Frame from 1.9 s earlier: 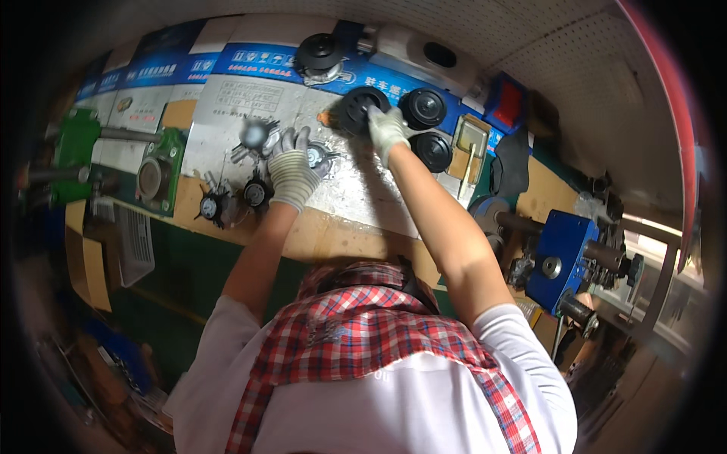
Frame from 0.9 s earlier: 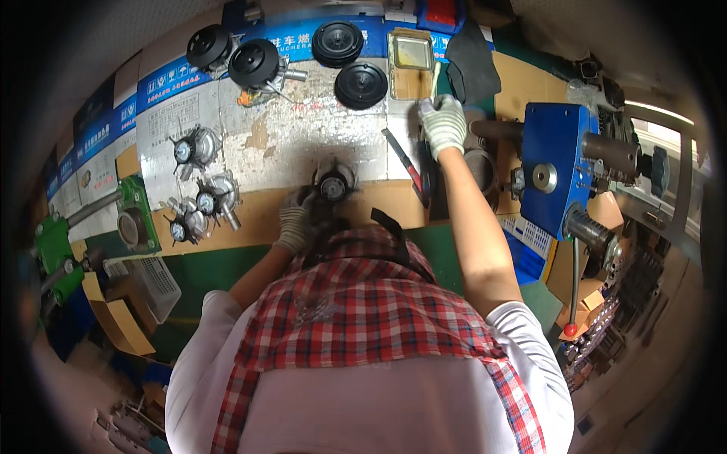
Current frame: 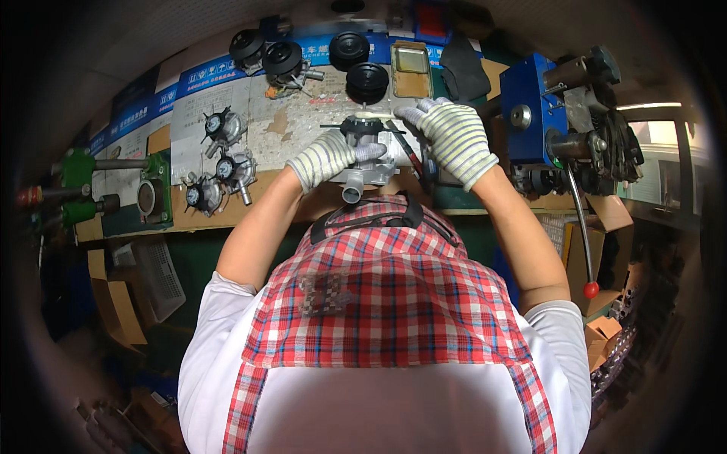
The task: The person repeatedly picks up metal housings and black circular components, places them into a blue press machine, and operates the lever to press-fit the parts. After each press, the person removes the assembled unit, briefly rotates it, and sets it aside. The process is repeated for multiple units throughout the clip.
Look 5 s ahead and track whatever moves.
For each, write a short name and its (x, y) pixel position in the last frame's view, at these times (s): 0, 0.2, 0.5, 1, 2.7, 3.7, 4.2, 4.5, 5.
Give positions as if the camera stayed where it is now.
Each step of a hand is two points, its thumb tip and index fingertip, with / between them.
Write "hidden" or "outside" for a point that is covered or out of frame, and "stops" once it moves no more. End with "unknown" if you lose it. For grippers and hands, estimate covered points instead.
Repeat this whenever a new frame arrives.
silver metal motor housing: (363, 153) (356, 153) (356, 151) (293, 155) (438, 188) (459, 167) (471, 168) stops
black round impeller: (367, 83) (367, 83) (367, 83) (367, 83) (463, 156) (461, 144) (473, 144) (475, 140) (479, 139)
small pale brush: (378, 115) (386, 97) (379, 116) (411, 72) (393, 69) stops
left hand: (386, 152)/(374, 143) (379, 154)/(365, 152) (371, 151)/(357, 144) (295, 147)/(303, 143) (456, 194)/(435, 177) (454, 169)/(448, 118) (478, 161)/(471, 124) (484, 160)/(476, 118) (485, 159)/(479, 118)
right hand: (423, 124)/(405, 109) (417, 110)/(408, 99) (396, 116)/(393, 122) (415, 81)/(425, 86) (465, 182)/(471, 152) (473, 147)/(491, 129) (539, 155)/(522, 154) (550, 232)/(554, 227) (526, 213)/(528, 212)

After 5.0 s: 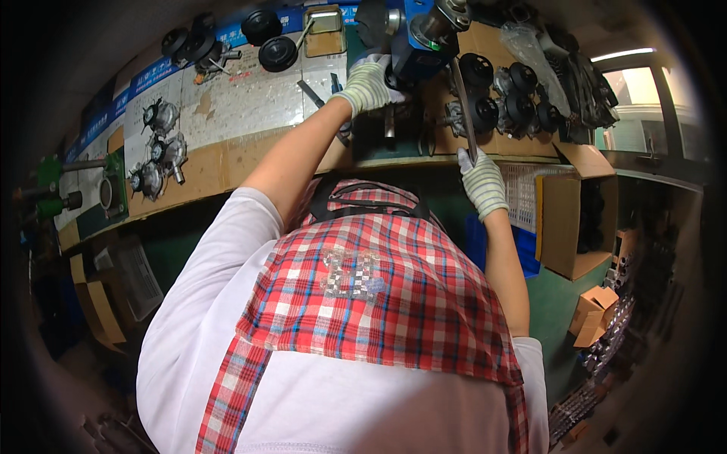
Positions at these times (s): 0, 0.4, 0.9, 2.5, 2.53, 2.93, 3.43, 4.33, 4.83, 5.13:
silver metal motor housing: (392, 107) (392, 107) (392, 109) (229, 72) (222, 74) (183, 96) (164, 101) (206, 61) (208, 71) (197, 81)
black round impeller: (396, 79) (396, 81) (390, 87) (251, 117) (246, 119) (206, 125) (188, 120) (224, 96) (223, 113) (216, 118)
left hand: (401, 97)/(389, 56) (403, 98)/(389, 58) (393, 105)/(379, 64) (214, 97)/(236, 88) (214, 98)/(233, 85) (190, 107)/(199, 91) (166, 106)/(187, 89) (206, 97)/(195, 92) (175, 101)/(190, 88) (182, 91)/(199, 78)
right hand: (460, 148)/(468, 152) (459, 145)/(464, 150) (440, 132)/(447, 132) (266, 120)/(251, 88) (260, 121)/(242, 93) (221, 121)/(192, 117) (202, 108)/(216, 61) (232, 57)/(224, 68) (228, 81)/(210, 89) (224, 88)/(205, 98)

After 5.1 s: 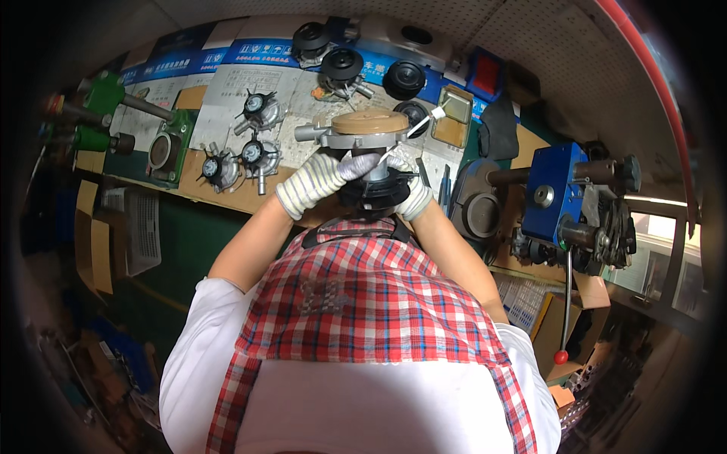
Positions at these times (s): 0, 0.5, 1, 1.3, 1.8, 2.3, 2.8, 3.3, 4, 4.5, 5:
silver metal motor housing: (368, 136) (343, 127) (336, 125) (343, 127) (347, 128) (344, 136) (318, 156) (319, 104) stops
black round impeller: (375, 191) (357, 184) (351, 184) (358, 185) (357, 183) (359, 192) (341, 158) (311, 94) stops
silver metal motor housing: (261, 110) (261, 110) (261, 110) (261, 110) (261, 110) (261, 110) (261, 110) (261, 114) (352, 164) (358, 182) (371, 175)
small pale brush: (441, 108) (441, 108) (441, 108) (441, 108) (441, 108) (441, 108) (441, 108) (441, 108) (443, 113) (454, 107) (471, 105)
left hand: (378, 161)/(378, 140) (348, 148)/(352, 123) (343, 148)/(345, 122) (349, 153)/(352, 125) (355, 153)/(354, 125) (359, 158)/(358, 137) (308, 147)/(323, 163) (265, 116)/(249, 100) (363, 176)/(348, 152) (336, 204)/(321, 159) (376, 186)/(377, 162)
right hand: (379, 152)/(357, 149) (394, 184)/(389, 137) (390, 166)/(386, 139) (395, 152)/(389, 139) (387, 157)/(415, 117) (366, 143)/(361, 110) (344, 150)/(352, 145) (315, 92)/(334, 84) (433, 118)/(440, 127) (464, 108)/(470, 121) (472, 113)/(474, 105)

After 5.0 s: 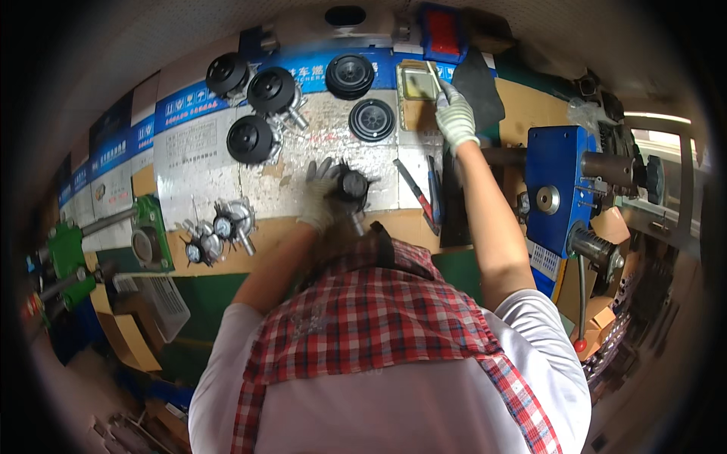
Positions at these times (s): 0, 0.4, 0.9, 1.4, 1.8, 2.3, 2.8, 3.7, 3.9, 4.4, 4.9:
silver metal motor housing: (350, 193) (351, 192) (353, 189) (304, 218) (299, 212) (357, 213) (431, 228) (474, 206) (465, 202) (478, 201) (484, 212)
black round impeller: (371, 119) (371, 119) (371, 119) (371, 119) (370, 117) (413, 218) (445, 231) (477, 186) (469, 180) (488, 177) (496, 186)
small pale brush: (435, 79) (378, 162) (373, 153) (421, 94) (423, 112) stops
left hand: (359, 205)/(351, 176) (366, 207)/(360, 188) (369, 203)/(349, 195) (315, 218)/(315, 210) (311, 208)/(305, 199) (373, 216)/(357, 181) (444, 223)/(446, 197) (484, 198)/(486, 176) (471, 189)/(465, 158) (492, 202)/(491, 170) (500, 208)/(493, 163)
right hand: (439, 92)/(439, 79) (408, 169)/(386, 156) (395, 157)/(385, 152) (423, 103)/(435, 107) (373, 128)/(370, 109) (453, 187)/(423, 176) (491, 230)/(472, 207) (487, 177)/(504, 156) (479, 181)/(490, 160) (498, 171)/(503, 156) (539, 281)/(542, 275)

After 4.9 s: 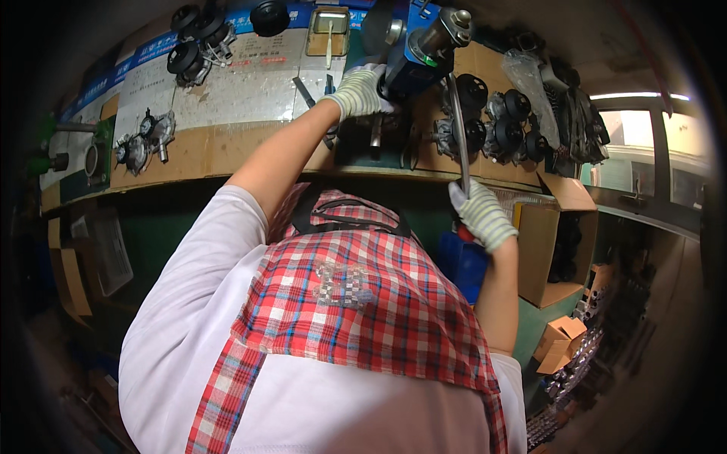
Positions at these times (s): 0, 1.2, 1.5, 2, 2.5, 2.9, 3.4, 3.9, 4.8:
silver metal motor housing: (377, 116) (373, 121) (379, 119) (362, 132) (294, 84) (242, 50) (211, 62) (194, 74) (192, 46)
black round impeller: (389, 89) (373, 95) (381, 90) (372, 103) (307, 102) (249, 110) (222, 103) (203, 109) (215, 69)
left hand: (394, 109)/(385, 68) (368, 110)/(360, 70) (380, 83)/(371, 73) (368, 89)/(349, 93) (299, 105)/(282, 91) (209, 80)/(233, 76) (212, 85)/(227, 66) (200, 86)/(214, 74) (209, 52)/(219, 45)
right hand: (448, 184)/(458, 189) (418, 143)/(429, 138) (422, 140)/(432, 134) (521, 182)/(470, 171) (305, 106)/(319, 91) (270, 116)/(261, 81) (244, 109)/(213, 104) (214, 152)/(196, 114) (207, 102)/(232, 54)

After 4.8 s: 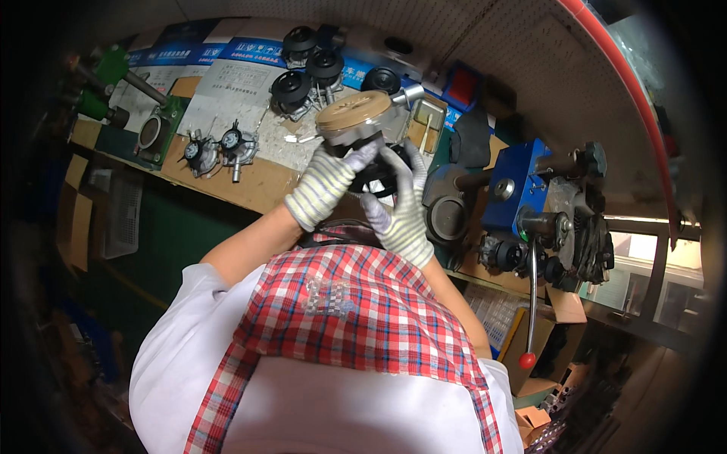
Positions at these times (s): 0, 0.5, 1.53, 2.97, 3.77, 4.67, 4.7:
silver metal motor housing: (354, 121) (391, 132) (327, 180) (309, 122) (236, 93) (250, 83) (250, 83)
black round impeller: (379, 171) (378, 187) hidden (316, 172) (239, 76) stops
silver metal motor housing: (237, 145) (237, 145) (237, 145) (237, 145) (237, 145) (275, 144) (287, 146)
left hand: (378, 147)/(373, 130) (366, 201)/(361, 151) (316, 146)/(314, 161) (313, 154)/(321, 129) (227, 74)/(243, 71) (279, 166)/(279, 136) (288, 168)/(288, 138)
right hand: (359, 196)/(389, 155) (406, 153)/(379, 149) (360, 148)/(350, 172) (352, 105)/(322, 119) (384, 162)/(376, 167) (428, 144)/(438, 148) (429, 142)/(439, 147)

